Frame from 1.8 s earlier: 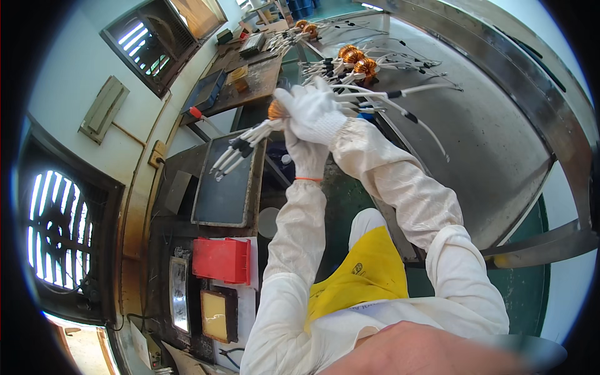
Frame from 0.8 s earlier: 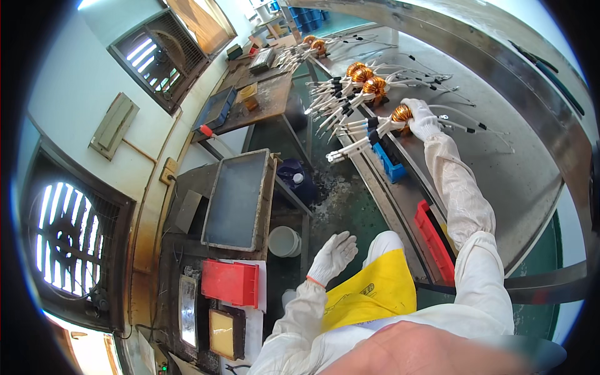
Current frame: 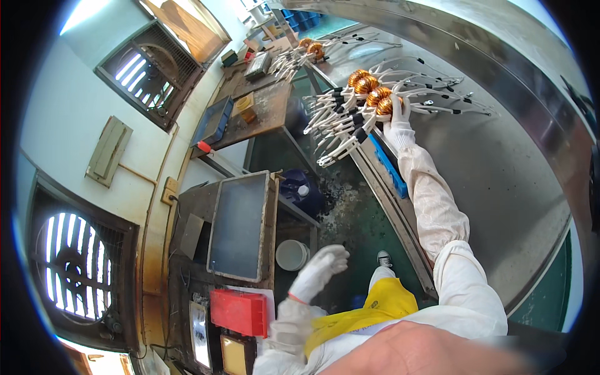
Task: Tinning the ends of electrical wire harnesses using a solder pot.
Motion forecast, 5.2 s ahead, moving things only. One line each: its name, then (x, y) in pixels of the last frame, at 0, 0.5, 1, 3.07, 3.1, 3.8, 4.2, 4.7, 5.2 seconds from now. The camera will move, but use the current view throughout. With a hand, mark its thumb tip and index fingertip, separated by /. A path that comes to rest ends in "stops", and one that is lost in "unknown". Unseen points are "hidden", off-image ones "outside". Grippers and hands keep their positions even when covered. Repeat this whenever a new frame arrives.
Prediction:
copper toroidal coil with white leads: (385, 107) (385, 108) (380, 110) (324, 59) (323, 59) (324, 59) (322, 59) stops
copper toroidal coil with white leads: (378, 97) (378, 97) (376, 100) (320, 55) (319, 55) stops
copper toroidal coil with white leads: (367, 85) (367, 85) (367, 89) (314, 51) stops
copper toroidal coil with white leads: (358, 79) (358, 79) hidden (311, 49) stops
left hand: (332, 255)/(343, 248) (365, 80)/(360, 83) (375, 77)/(367, 73) (309, 38)/(309, 41) (308, 38)/(308, 41) (301, 50)/(298, 49) (302, 56)/(302, 55) (298, 52)/(297, 49) (290, 41)/(289, 39)
right hand: (387, 119)/(392, 94) (384, 125)/(393, 98) (378, 124)/(386, 98) (325, 70)/(325, 50) (325, 69)/(325, 49) (329, 64)/(325, 50) (328, 64)/(323, 49) (329, 62)/(323, 46) (333, 97)/(325, 86)

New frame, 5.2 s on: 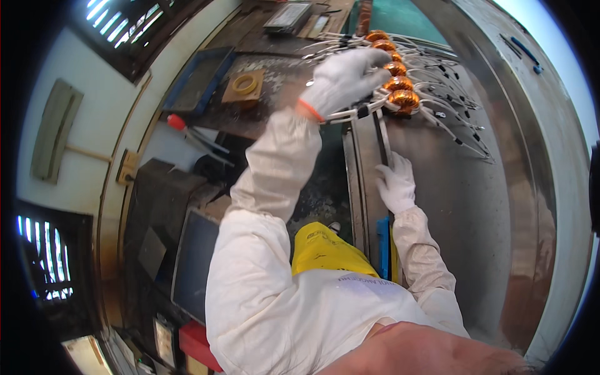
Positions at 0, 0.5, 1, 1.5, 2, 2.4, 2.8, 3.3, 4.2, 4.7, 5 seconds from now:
left hand: (386, 81)/(383, 66) (289, 317)/(286, 308) outside outside outside outside stops
right hand: (381, 179)/(381, 159) (391, 180)/(384, 170) (396, 152)/(389, 141) (385, 152)/(385, 145) (326, 234)/(323, 224) (219, 325)/(209, 317) (199, 335)/(191, 325) (195, 334)/(186, 321) (197, 332)/(189, 320) (200, 336)/(191, 325) (203, 339)/(194, 329)

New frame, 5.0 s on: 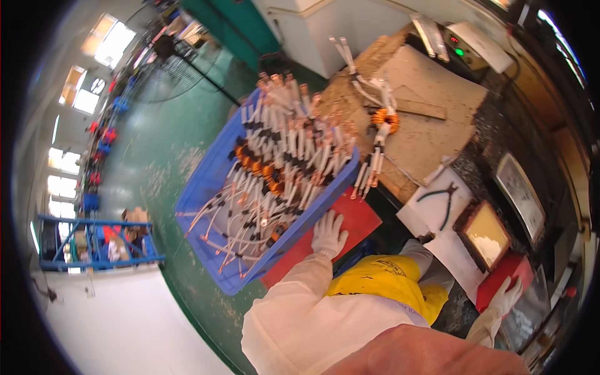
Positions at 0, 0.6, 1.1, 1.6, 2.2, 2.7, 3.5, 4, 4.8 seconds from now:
copper toroidal coil with white leads: (384, 121) (384, 121) (384, 121) (384, 121) (381, 116) (377, 116) (456, 359) (456, 357) (460, 353)
left hand: (346, 233)/(341, 216) (343, 230)/(339, 214) (345, 218)/(339, 203) (369, 180)/(363, 174) (380, 135)/(368, 129) (374, 139)/(366, 130) (436, 334)/(448, 324) (473, 315)/(473, 315) (459, 297)/(466, 292)
right hand: (510, 279)/(521, 277) (510, 276)/(520, 274) (470, 313)/(471, 304) (450, 319)/(448, 304) (450, 317)/(447, 306) (450, 313)/(447, 303) (452, 366)/(453, 367) (448, 357)/(464, 356) (452, 353)/(472, 350)

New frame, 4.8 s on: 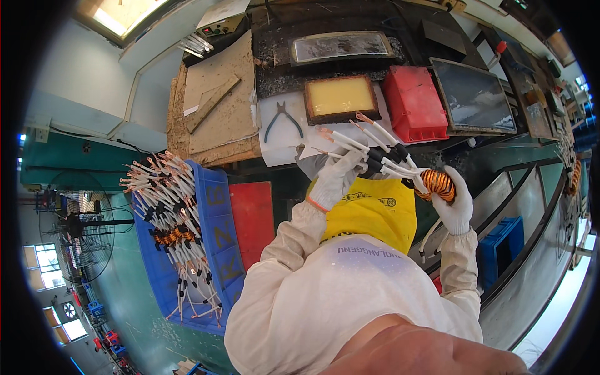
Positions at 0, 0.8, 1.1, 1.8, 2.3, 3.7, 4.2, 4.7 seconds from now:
copper toroidal coil with white leads: (435, 185) (440, 149) (432, 117) (413, 91) (420, 93) (425, 64) (426, 66) (418, 67)
left hand: (354, 153)/(359, 144) (375, 161)/(384, 152) (378, 176)/(388, 169) (363, 176)/(373, 173) (384, 155)/(395, 153) (417, 74)/(424, 72) (417, 76)/(416, 74) (414, 75)/(414, 73)
right hand: (436, 194)/(447, 170) (444, 158)/(448, 129) (439, 120)/(436, 93) (417, 90)/(412, 70) (426, 92)/(420, 70) (429, 67)/(433, 49) (441, 108)/(443, 107) (423, 104)/(437, 91)

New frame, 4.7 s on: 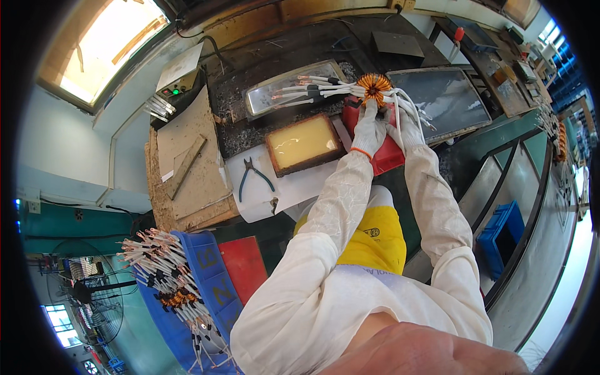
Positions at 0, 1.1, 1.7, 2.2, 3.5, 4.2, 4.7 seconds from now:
copper toroidal coil with white leads: (374, 90) (376, 91) (365, 86) (362, 85) (352, 86) stops
left hand: (371, 102)/(371, 98) (369, 100)/(372, 98) (359, 99)/(369, 94) (357, 99)/(370, 93) (361, 104)/(377, 104) (376, 118)/(378, 111) (364, 109)/(377, 106)
right hand: (387, 126)/(399, 107) (378, 91)/(384, 63) (367, 88)/(365, 68) (364, 88)/(363, 68) (357, 88)/(353, 73) stops

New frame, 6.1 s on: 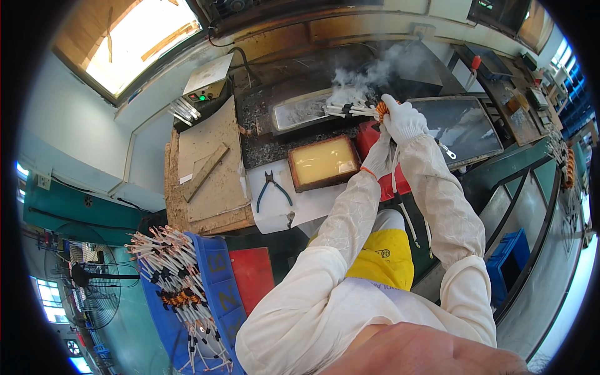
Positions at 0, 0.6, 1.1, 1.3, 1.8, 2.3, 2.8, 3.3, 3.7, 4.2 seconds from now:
copper toroidal coil with white leads: (383, 112) (391, 113) (402, 118) (408, 124) (418, 135) (418, 147) (421, 149) (431, 166) stops
left hand: (383, 126)/(398, 124) (391, 126)/(405, 126) (399, 129)/(412, 134) (405, 133)/(415, 138) (409, 143)/(411, 141) (393, 186)/(393, 169) (392, 194)/(397, 179) stops
right hand: (388, 114)/(389, 103) (397, 118)/(396, 100) (408, 124)/(407, 104) (413, 131)/(413, 111) (418, 145)/(427, 125) (416, 154)/(429, 139) (417, 156)/(431, 141) (424, 169)/(441, 162) stops

